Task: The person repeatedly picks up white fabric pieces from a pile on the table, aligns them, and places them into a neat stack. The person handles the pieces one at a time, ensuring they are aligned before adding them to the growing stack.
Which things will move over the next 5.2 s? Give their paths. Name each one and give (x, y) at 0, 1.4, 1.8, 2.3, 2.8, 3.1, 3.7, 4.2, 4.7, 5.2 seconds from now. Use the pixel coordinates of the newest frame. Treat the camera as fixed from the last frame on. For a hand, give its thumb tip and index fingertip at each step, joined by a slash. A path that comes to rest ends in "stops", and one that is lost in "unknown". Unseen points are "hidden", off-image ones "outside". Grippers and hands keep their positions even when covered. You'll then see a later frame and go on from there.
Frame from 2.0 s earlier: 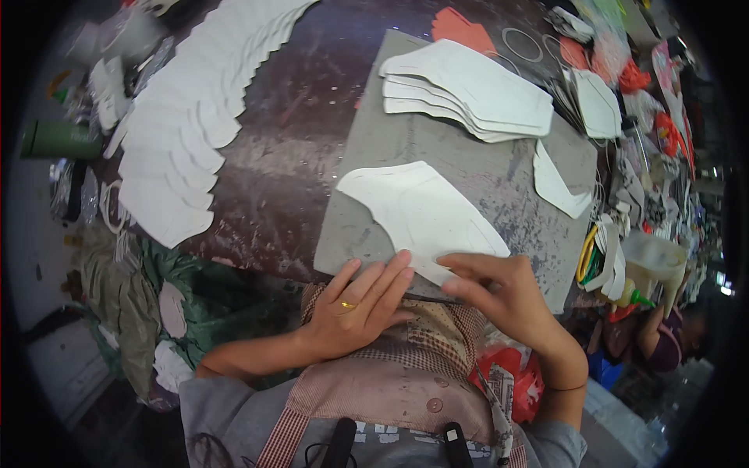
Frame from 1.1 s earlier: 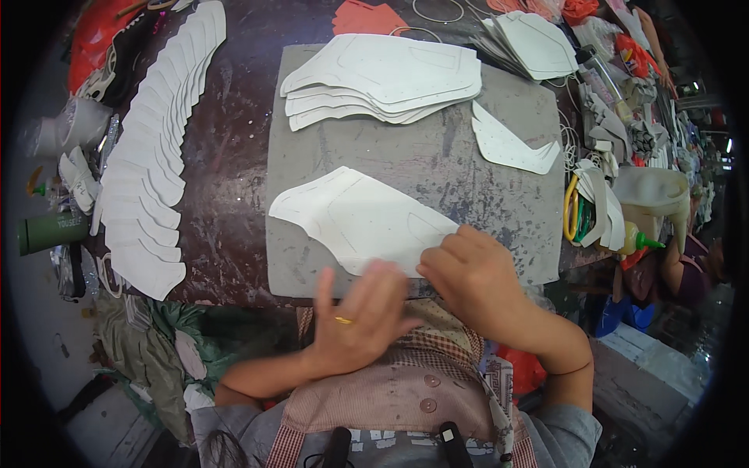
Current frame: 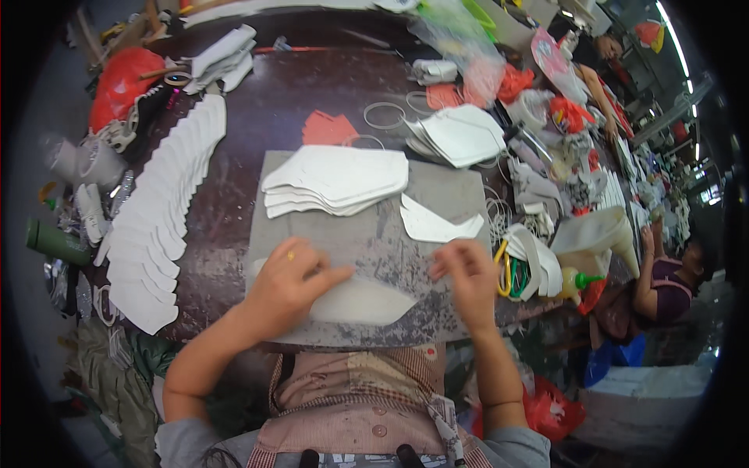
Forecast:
white fabric shoe panel: (345, 301) (343, 171) (343, 171) (343, 171) (343, 171) (343, 171) (343, 171) (343, 171) (343, 171) hidden
white fabric shoe panel: (143, 307) (301, 343) (335, 297) (333, 289) (337, 288) (345, 292) (337, 297) (341, 297) (338, 294) (371, 185)
white angled fabric strip: hidden (447, 272) (441, 288) (354, 329) (347, 333) (360, 332) (367, 335) (391, 333) (395, 329) (396, 203)
left hand: (318, 278)/(345, 260) (283, 334)/(288, 316) (294, 319)/(305, 298) (293, 332)/(300, 310) (324, 369)/(321, 348) (337, 372)/(323, 341) (333, 367)/(341, 336) (369, 371)/(383, 345) (370, 355)/(383, 320) (351, 161)/(374, 148)
right hand: (440, 253)/(437, 249) (449, 269)/(447, 267) (436, 288)/(436, 287) (340, 325)/(351, 326) (340, 324)/(353, 327) (359, 340)/(367, 327) (384, 337)/(391, 335) (415, 324)/(419, 307) (422, 305)/(432, 298) (445, 233)/(447, 218)

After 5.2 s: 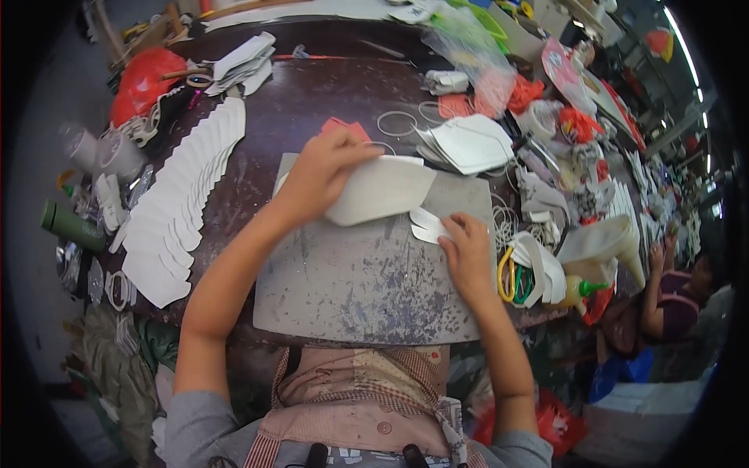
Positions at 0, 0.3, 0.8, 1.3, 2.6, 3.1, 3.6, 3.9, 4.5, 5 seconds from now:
white fabric shoe panel: (374, 190) (351, 177) stops
white fabric shoe panel: (154, 281) (154, 281) (151, 276) (362, 283) (347, 289) (348, 293) (347, 297) (350, 297) (345, 297) (370, 288)
white angled fabric strip: (431, 235) (424, 235) (451, 237) (448, 281) (368, 328) (382, 330) (383, 327) (403, 322) (405, 316) (407, 300)
left hand: (356, 167)/(378, 155) (317, 158)/(312, 125) (173, 270)/(142, 267) (309, 315)/(329, 305) (356, 376)/(347, 339) (350, 379)/(345, 334) (359, 362)/(367, 328) (383, 363)/(400, 338) (389, 355)/(403, 324) (353, 267)/(371, 260)
right hand: (446, 238)/(448, 223) (440, 244)/(439, 228) (449, 245)/(450, 236) (451, 287)/(450, 286) (364, 321)/(372, 322) (401, 331)/(406, 322) (396, 325)/(406, 320) (420, 315)/(424, 296) (420, 296)/(430, 286) (455, 243)/(456, 228)

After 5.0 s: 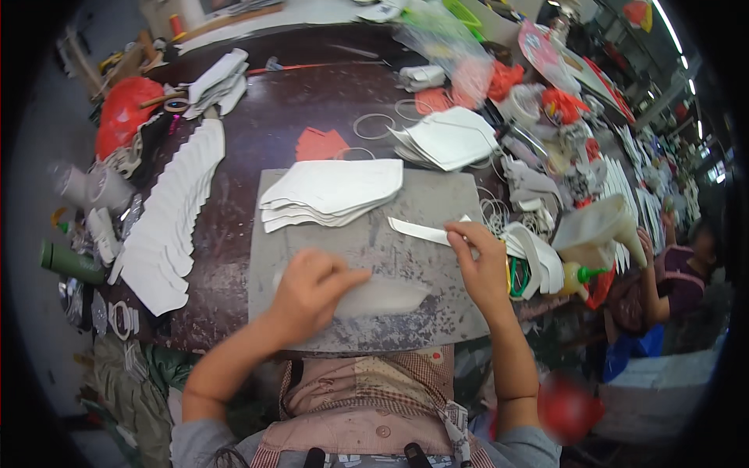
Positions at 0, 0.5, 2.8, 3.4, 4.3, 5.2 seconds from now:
white fabric shoe panel: (363, 296) (337, 182) (337, 182) (337, 182) (337, 182) hidden
white fabric shoe panel: (152, 287) (152, 287) (332, 299) (339, 304) (341, 308) (356, 180)
white angled fabric strip: (433, 234) (419, 231) (352, 339) (373, 341) (398, 334) (390, 192)
left hand: (343, 276)/(360, 268) (278, 197)/(260, 164) (345, 381)/(333, 347) (346, 380)/(345, 345) (374, 366)/(388, 342) (343, 157)/(351, 149)
right hand: (447, 242)/(448, 227) (435, 238)/(430, 223) (348, 334)/(355, 334) (391, 345)/(394, 336) (417, 314)/(422, 302) (433, 242)/(423, 223)

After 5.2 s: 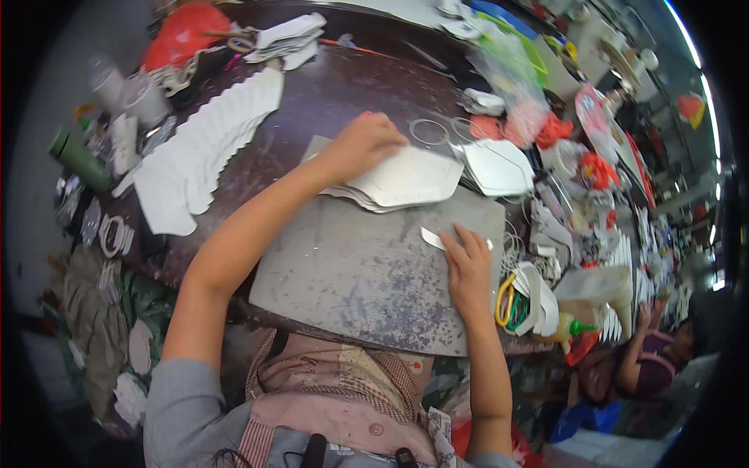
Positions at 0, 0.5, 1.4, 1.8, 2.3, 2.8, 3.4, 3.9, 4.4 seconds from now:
white fabric shoe panel: (400, 175) (380, 173) stops
white fabric shoe panel: (161, 202) (155, 201) (335, 287) (335, 285) (331, 275) (327, 274) (330, 273) (332, 275) (336, 281)
white angled fabric strip: (439, 241) (448, 255) (444, 314) (338, 324) (335, 315) (338, 316) (336, 314) (340, 317) (358, 327)
left hand: (395, 150)/(404, 145) (178, 199)/(158, 196) (295, 322)/(311, 311) (279, 303)/(294, 279) (290, 327)/(304, 304) (315, 353)/(311, 323) (314, 353)/(301, 315) (327, 359)/(321, 320) (318, 354)/(321, 319)
right hand: (450, 256)/(447, 235) (456, 260)/(454, 255) (445, 313)/(444, 303) (348, 325)/(358, 322) (341, 315)/(351, 318) (342, 314)/(349, 318) (343, 311)/(349, 319) (341, 312)/(348, 316) (382, 338)/(388, 332)

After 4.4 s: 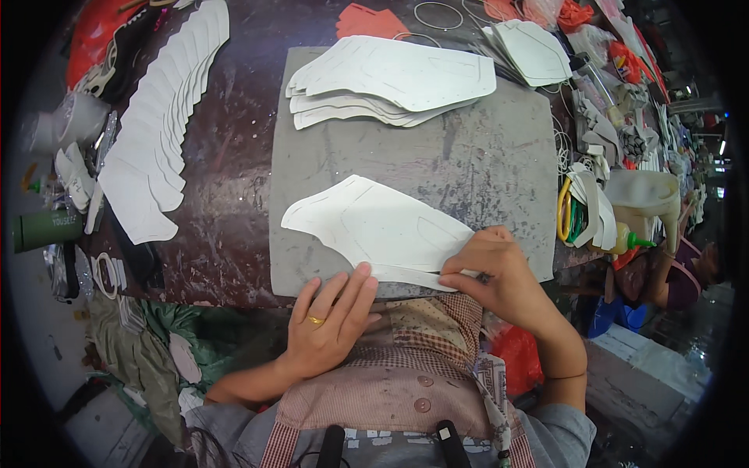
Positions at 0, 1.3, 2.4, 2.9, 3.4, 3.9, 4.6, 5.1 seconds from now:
white fabric shoe panel: (374, 226) (380, 227) (381, 64) stops
white fabric shoe panel: (135, 207) (135, 207) (135, 207) (135, 207) (135, 207) (119, 199) (92, 141) (397, 239)
white angled fabric strip: (415, 278) (450, 259) hidden hidden hidden hidden hidden hidden
bunch of white angled strips: hidden hidden (619, 136) (590, 116) (621, 94) (503, 149) (513, 174) (514, 173)
white angled fabric strip: hidden hidden hidden hidden hidden hidden (526, 147) (596, 169)
left hand: (372, 315)/(369, 281) (434, 312)/(450, 270) (383, 72)/(404, 22) (417, 257)/(429, 214) (421, 248)/(425, 211) (171, 179)/(146, 180) (95, 228)/(74, 198) (394, 282)/(406, 254)
right hand: (447, 285)/(453, 276) (476, 242)/(481, 232) (571, 173)/(582, 153) (600, 135)/(604, 125) (625, 120)/(631, 96) (516, 180)/(519, 162) (538, 179)/(542, 160) (607, 192)/(620, 172)

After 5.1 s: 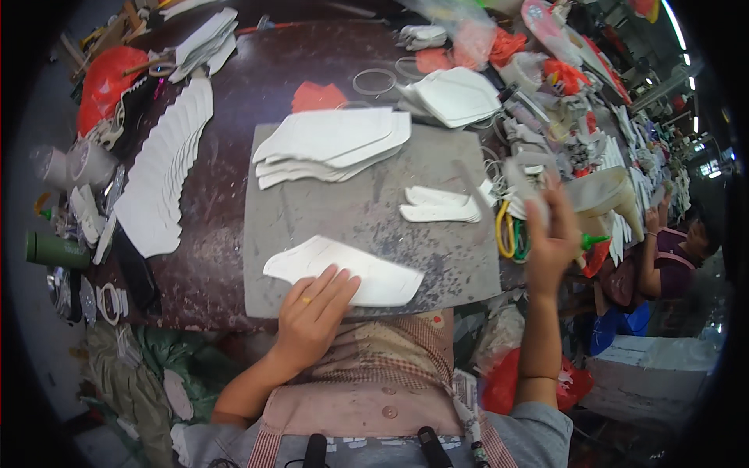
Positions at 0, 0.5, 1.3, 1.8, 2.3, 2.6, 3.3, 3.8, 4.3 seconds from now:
white fabric shoe panel: (345, 269) (345, 270) (340, 271) (344, 270) (345, 274) (340, 275) (340, 265) (365, 148) (326, 133)
white angled fabric strip: (521, 185) (361, 323) (358, 309) (360, 310) (383, 308) (398, 304) (413, 289) (398, 162) hidden
white angled fabric strip: hidden hidden hidden hidden hidden hidden hidden (473, 176) (451, 262)
left hand: (347, 306)/(352, 281) (336, 343)/(314, 312) (332, 354)/(334, 340) (351, 345)/(345, 319) (340, 337)/(351, 315) (389, 345)/(401, 320) (387, 308)/(397, 269) (326, 131)/(347, 112) (177, 188)/(151, 182)
right hand: (535, 203)/(545, 182) (376, 324)/(383, 314) (364, 306)/(376, 307) (366, 314)/(372, 306) (407, 304)/(412, 298) (407, 300)/(410, 285) (432, 264)/(442, 257) (477, 190)/(484, 182) (458, 259)/(453, 253)

